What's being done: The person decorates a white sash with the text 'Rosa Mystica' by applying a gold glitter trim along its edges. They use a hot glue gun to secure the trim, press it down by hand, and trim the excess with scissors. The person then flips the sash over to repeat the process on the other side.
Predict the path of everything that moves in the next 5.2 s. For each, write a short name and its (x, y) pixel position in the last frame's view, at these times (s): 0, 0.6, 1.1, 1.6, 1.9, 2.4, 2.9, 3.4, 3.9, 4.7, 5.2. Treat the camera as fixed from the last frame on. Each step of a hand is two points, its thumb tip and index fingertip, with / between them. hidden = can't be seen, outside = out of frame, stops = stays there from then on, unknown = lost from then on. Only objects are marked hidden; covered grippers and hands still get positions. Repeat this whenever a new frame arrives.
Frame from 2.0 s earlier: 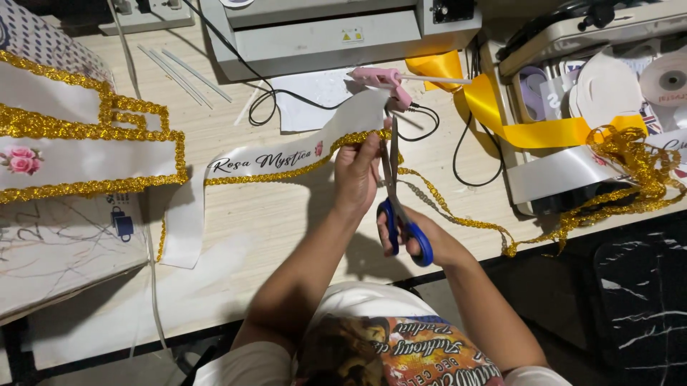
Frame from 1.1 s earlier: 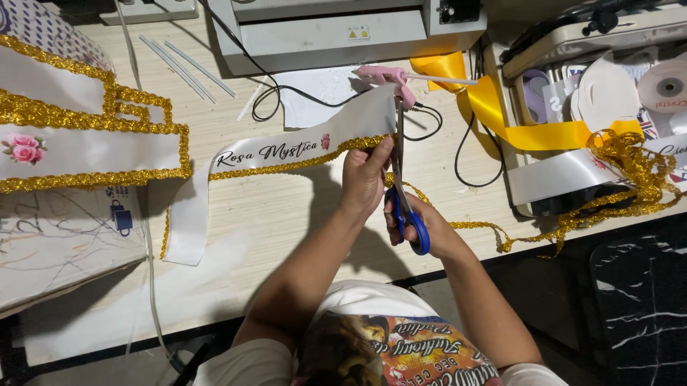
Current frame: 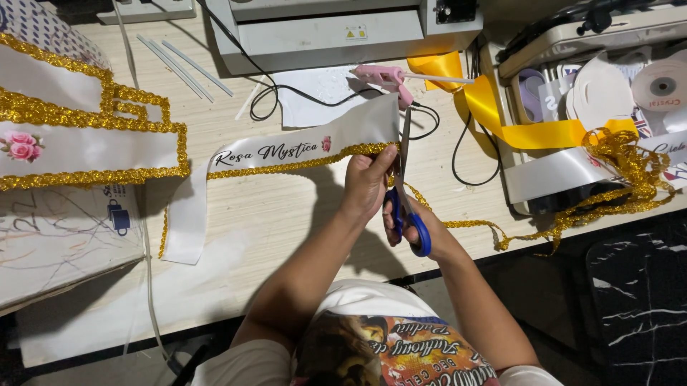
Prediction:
white 'Rosa Mystica' sash: (265, 153) (267, 154) (265, 157) (268, 158) (265, 156) (268, 156) (317, 154) (350, 162) (373, 156) (410, 140) (403, 148)
blue-handled scissors: (400, 189) (402, 189) (404, 188) (456, 173) (451, 174) (448, 187) stops
gold glitter trim strand: (456, 224) (457, 225) (456, 225) (438, 223) stops
left hand: (390, 149)/(394, 144) (394, 151)/(397, 153) (397, 154)/(401, 160) (388, 154)/(389, 152) (394, 157)/(398, 158) (410, 174)/(411, 176) (313, 161)/(324, 159) (288, 153)/(288, 148) (359, 147)/(364, 144) (339, 173)/(340, 169) (268, 164)/(270, 152)
right hand: (417, 235)/(386, 212) (418, 231)/(387, 210) (419, 229)/(384, 205) (436, 188)/(456, 178) (442, 201)/(460, 184) (411, 168)/(407, 165) (482, 176)/(482, 178) (503, 176)/(528, 167) (364, 180)/(363, 103) (541, 74)/(544, 65) (519, 129)/(512, 125)

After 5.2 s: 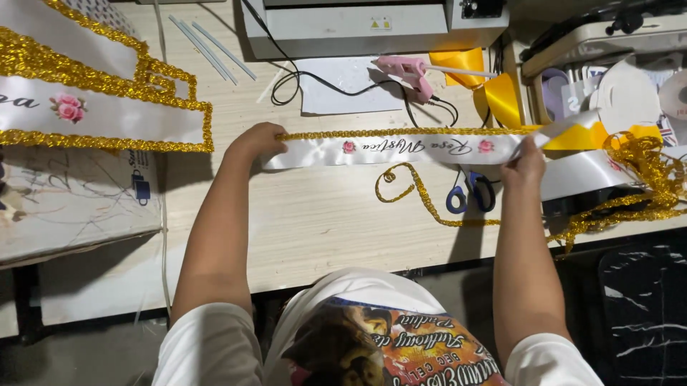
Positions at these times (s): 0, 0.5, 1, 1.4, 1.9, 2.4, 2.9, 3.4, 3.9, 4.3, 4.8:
white 'Rosa Mystica' sash: (416, 147) (404, 156) (400, 150) stops
gold glitter trim strand: (445, 222) (445, 222) (454, 219) (418, 171) (412, 172) (399, 168) (383, 165) (370, 170) (383, 166) (388, 167) (376, 176)
pink hot glue gun: (408, 71) (408, 71) (408, 71) (408, 71) (408, 71) (408, 71) (408, 71) (408, 71) (408, 71) (398, 67) (372, 55)
left hand: (284, 150)/(286, 139) (279, 144)/(266, 117) (396, 173)/(396, 163) (405, 176)/(410, 166) (365, 187)/(368, 184) (328, 167)/(336, 166) (301, 164)/(307, 156) (305, 166)/(298, 165) (301, 165)/(292, 161) (300, 171)/(292, 168) (275, 174)/(271, 174)
right hand: (534, 135)/(527, 131) (471, 173)/(476, 174) (409, 179)/(413, 170) (420, 170)/(427, 165) (439, 169)/(446, 156) (425, 168)/(430, 165) (406, 166)/(411, 169) (388, 170)/(392, 166) (396, 150)/(406, 143) (402, 84)/(412, 76) (381, 70)/(384, 67)

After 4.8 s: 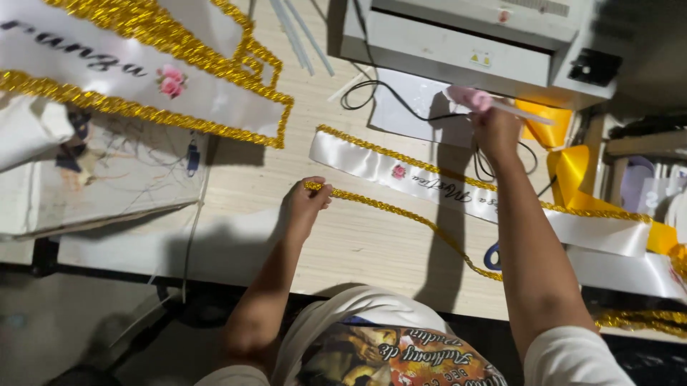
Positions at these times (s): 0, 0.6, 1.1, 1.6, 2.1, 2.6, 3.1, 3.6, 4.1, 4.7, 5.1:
white 'Rosa Mystica' sash: (459, 193) (465, 196) (456, 185) (457, 189) (455, 189) (456, 191) (457, 191) (457, 193) (460, 197) (453, 193) (447, 185)
gold glitter trim strand: (425, 222) (411, 212) stops
pink hot glue gun: (472, 100) (355, 144) (324, 141) (320, 142) (321, 144) (334, 149) (354, 156) (368, 161) (377, 175) (492, 129) (484, 122)
left hand: (328, 187)/(323, 184) (304, 150)/(307, 139) (302, 145)/(308, 138) (302, 145)/(308, 137) (301, 146)/(308, 139) (303, 147)/(309, 138) (303, 146)/(309, 138) (301, 144)/(298, 123) (305, 146)/(311, 140) (310, 146)/(311, 141) (297, 139)/(292, 123)
right hand: (474, 116)/(479, 116) (361, 160)/(361, 151) (332, 156)/(340, 146) (329, 156)/(338, 147) (332, 159)/(340, 147) (345, 164)/(354, 156) (364, 172)/(371, 162) (378, 177)/(385, 170) (383, 190)/(391, 179) (483, 144)/(487, 142) (476, 145)/(486, 136)

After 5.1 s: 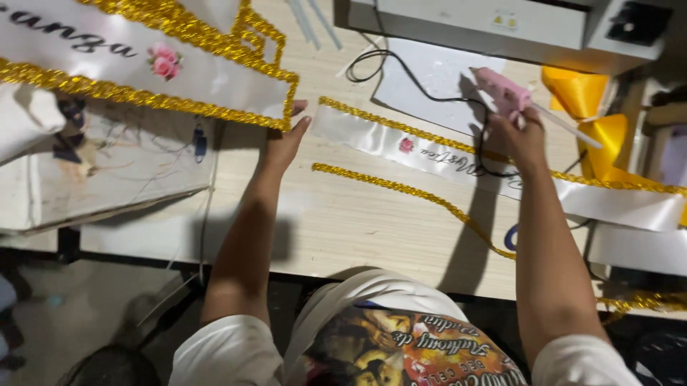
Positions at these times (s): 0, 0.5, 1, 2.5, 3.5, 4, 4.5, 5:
gold glitter trim strand: (434, 198) (426, 192) (425, 187) (432, 185) stops
pink hot glue gun: (507, 93) (491, 88) stops
left hand: (308, 124)/(302, 107) (310, 173)/(307, 162) (317, 180)/(315, 171) (306, 133)/(298, 125) (336, 162)/(337, 140) stops
right hand: (496, 119)/(506, 109) (380, 189)/(366, 174) (345, 175)/(328, 163) (376, 149)/(382, 150) (375, 150)/(383, 150) (377, 158)/(379, 147) (360, 169)/(360, 153) (351, 172)/(360, 147)

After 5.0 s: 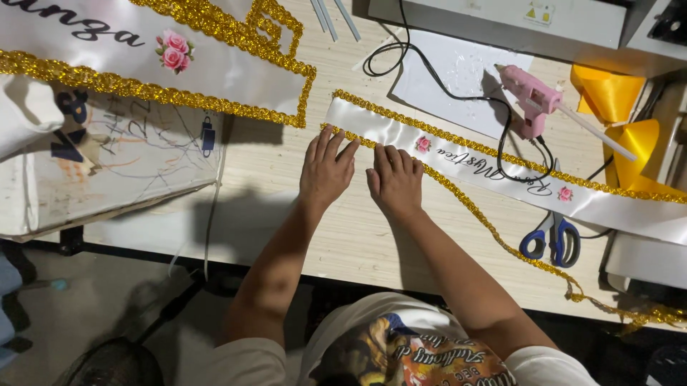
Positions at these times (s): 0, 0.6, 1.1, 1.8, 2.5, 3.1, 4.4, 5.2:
left hand: (352, 158)/(357, 138) (348, 155)/(352, 135) (347, 156)/(351, 136) (329, 139)/(330, 124) (331, 141)/(325, 126) (330, 148)/(323, 130) (337, 152)/(342, 134) (335, 152)/(340, 134)
right hand: (369, 171)/(380, 145) (364, 172)/(368, 147) (361, 174)/(362, 147) (364, 174)/(368, 148) (364, 172)/(364, 150) (349, 169)/(351, 146) (377, 169)/(385, 145) (382, 171)/(382, 151)

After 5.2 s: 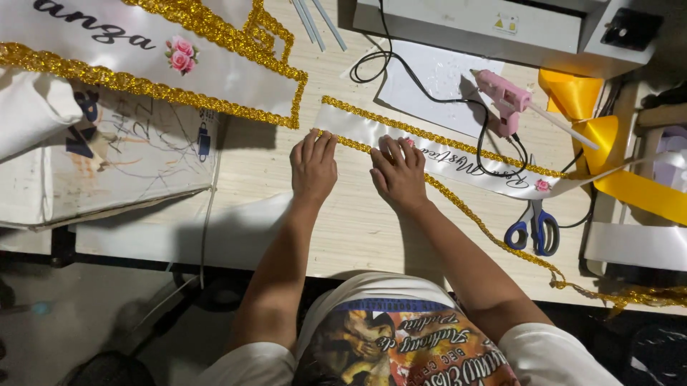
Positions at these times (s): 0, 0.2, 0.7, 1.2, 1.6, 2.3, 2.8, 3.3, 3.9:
gold glitter trim strand: (439, 187) (440, 186) (439, 187) (441, 191) (447, 202) (449, 202) (461, 209) (446, 197) (431, 211)
left hand: (329, 153)/(334, 136) (329, 153)/(333, 137) (332, 154)/(333, 137) (332, 155)/(335, 137) (322, 138)/(323, 135) (276, 121)/(272, 129) (364, 158)/(365, 150) (270, 133)/(278, 135) (362, 160)/(364, 154)
right hand: (374, 170)/(374, 150) (380, 169)/(379, 151) (343, 172)/(345, 148) (367, 179)/(368, 155) (396, 176)/(398, 164) (397, 177)/(398, 167) (408, 181)/(415, 163) (445, 200)/(453, 197) (365, 182)/(366, 173)

